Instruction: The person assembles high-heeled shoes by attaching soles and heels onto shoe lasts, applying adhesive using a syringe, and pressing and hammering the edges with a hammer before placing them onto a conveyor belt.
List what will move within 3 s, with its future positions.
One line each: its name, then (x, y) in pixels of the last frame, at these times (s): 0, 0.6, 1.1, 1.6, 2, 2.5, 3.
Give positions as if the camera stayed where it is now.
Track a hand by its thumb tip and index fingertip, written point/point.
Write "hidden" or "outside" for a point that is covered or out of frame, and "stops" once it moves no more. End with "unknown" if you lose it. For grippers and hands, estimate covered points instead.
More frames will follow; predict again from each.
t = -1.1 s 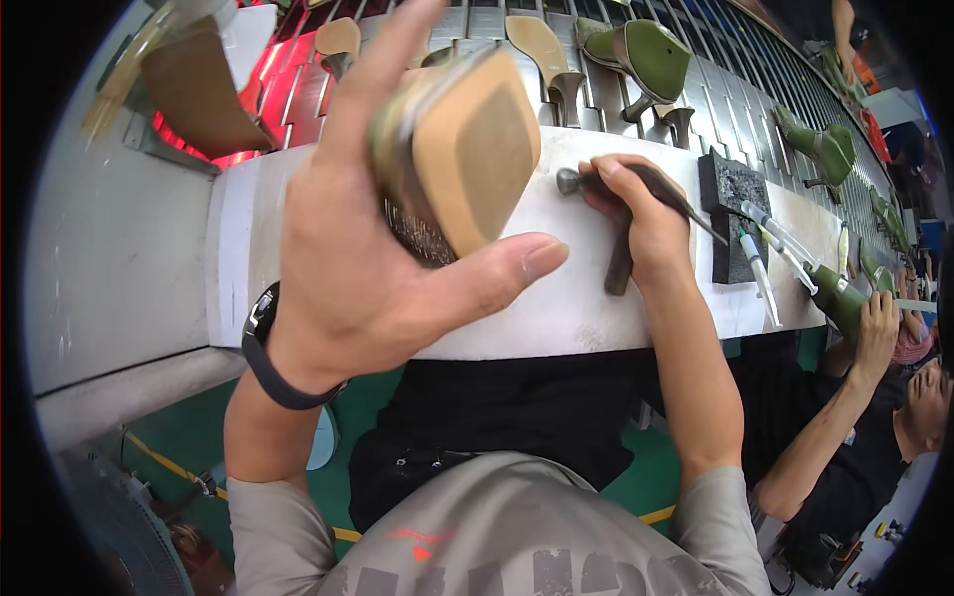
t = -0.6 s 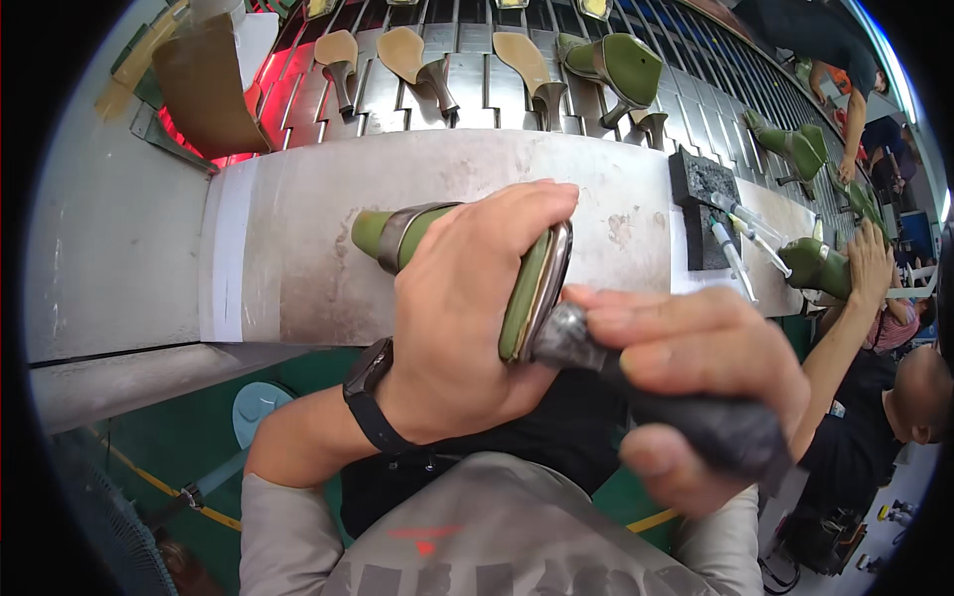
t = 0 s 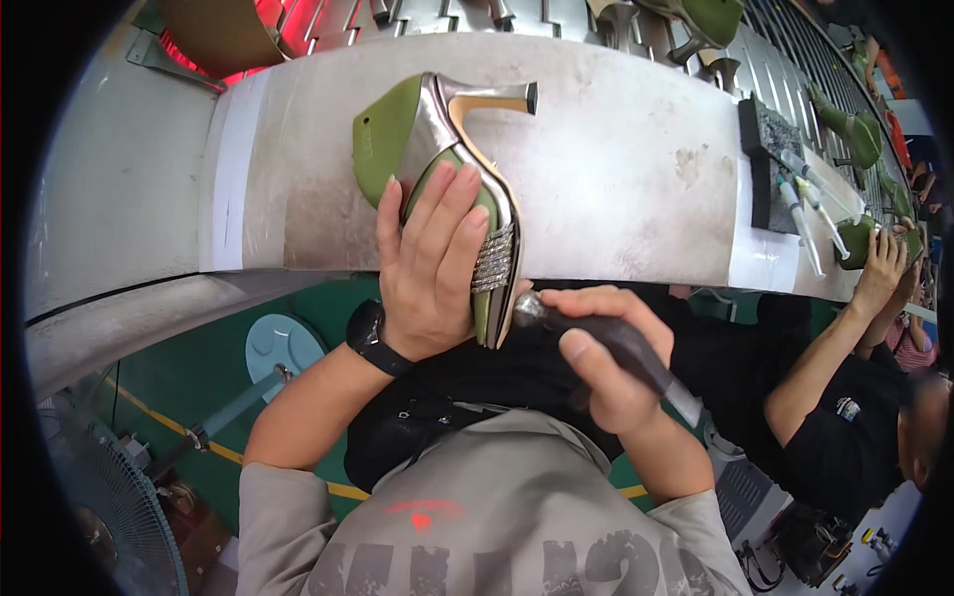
dark metal cobbler's hammer: (608, 346) (620, 225) (615, 303) (555, 419) (604, 326) (594, 120) (539, 71)
left hand: (517, 267)/(479, 203) (525, 272)/(489, 221) (488, 243)/(486, 210) (523, 276)/(479, 202) (506, 270)/(480, 224) (502, 278)/(489, 251) (494, 274)/(491, 245)
right hand: (564, 335)/(564, 299) (604, 221)/(575, 197) (555, 327)/(559, 267) (508, 415)/(503, 378) (552, 340)/(562, 273) (555, 139)/(543, 156) (541, 28)/(519, 41)

